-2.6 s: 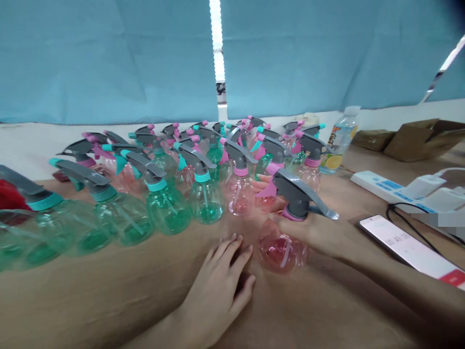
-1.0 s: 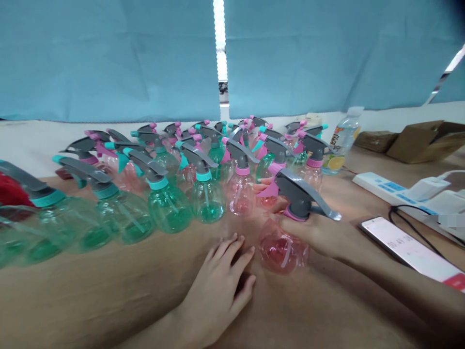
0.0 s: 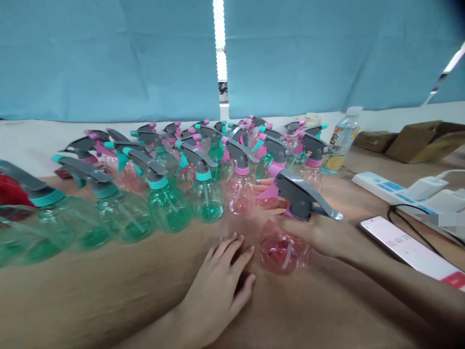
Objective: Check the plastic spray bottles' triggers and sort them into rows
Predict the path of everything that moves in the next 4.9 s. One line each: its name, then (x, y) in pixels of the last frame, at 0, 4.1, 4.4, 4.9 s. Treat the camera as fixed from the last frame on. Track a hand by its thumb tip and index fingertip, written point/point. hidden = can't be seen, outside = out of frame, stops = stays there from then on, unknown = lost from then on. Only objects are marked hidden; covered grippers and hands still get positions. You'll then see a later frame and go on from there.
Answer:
right hand: (279, 218)/(283, 223) (277, 216)/(274, 216) (278, 218)/(278, 221) (275, 220)/(271, 219)

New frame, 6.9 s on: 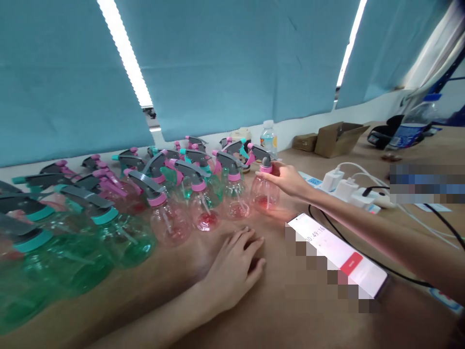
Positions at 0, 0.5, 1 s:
left hand: (261, 263)/(263, 242) (255, 271)/(259, 249) outside
right hand: (258, 173)/(260, 173) (269, 182)/(279, 169) (98, 329)/(101, 319)

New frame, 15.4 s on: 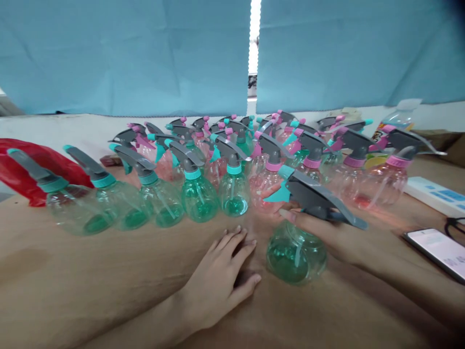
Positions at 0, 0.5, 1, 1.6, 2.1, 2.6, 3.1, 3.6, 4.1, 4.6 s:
green spray bottle with grey and teal trigger: (299, 236) (302, 239) (285, 264) (123, 344) outside outside (33, 220) (7, 227) (13, 223) (13, 223)
green spray bottle with grey and teal trigger: (73, 202) (73, 202) (73, 202) (73, 202) (73, 202) (73, 202) (73, 213) (64, 224) (59, 286) (207, 278)
left hand: (258, 278)/(257, 243) (256, 275)/(257, 245) (270, 309)/(259, 249) outside/(137, 300) outside outside (38, 232)/(27, 216) (4, 251)/outside (55, 343)/(31, 279) outside/(186, 260)
right hand: (283, 209)/(281, 210) (294, 215)/(305, 219) (264, 232)/(263, 225) outside/(48, 309) outside outside/(3, 163) (26, 185)/(41, 165) (12, 193)/(27, 175) outside (183, 319)/(176, 244)

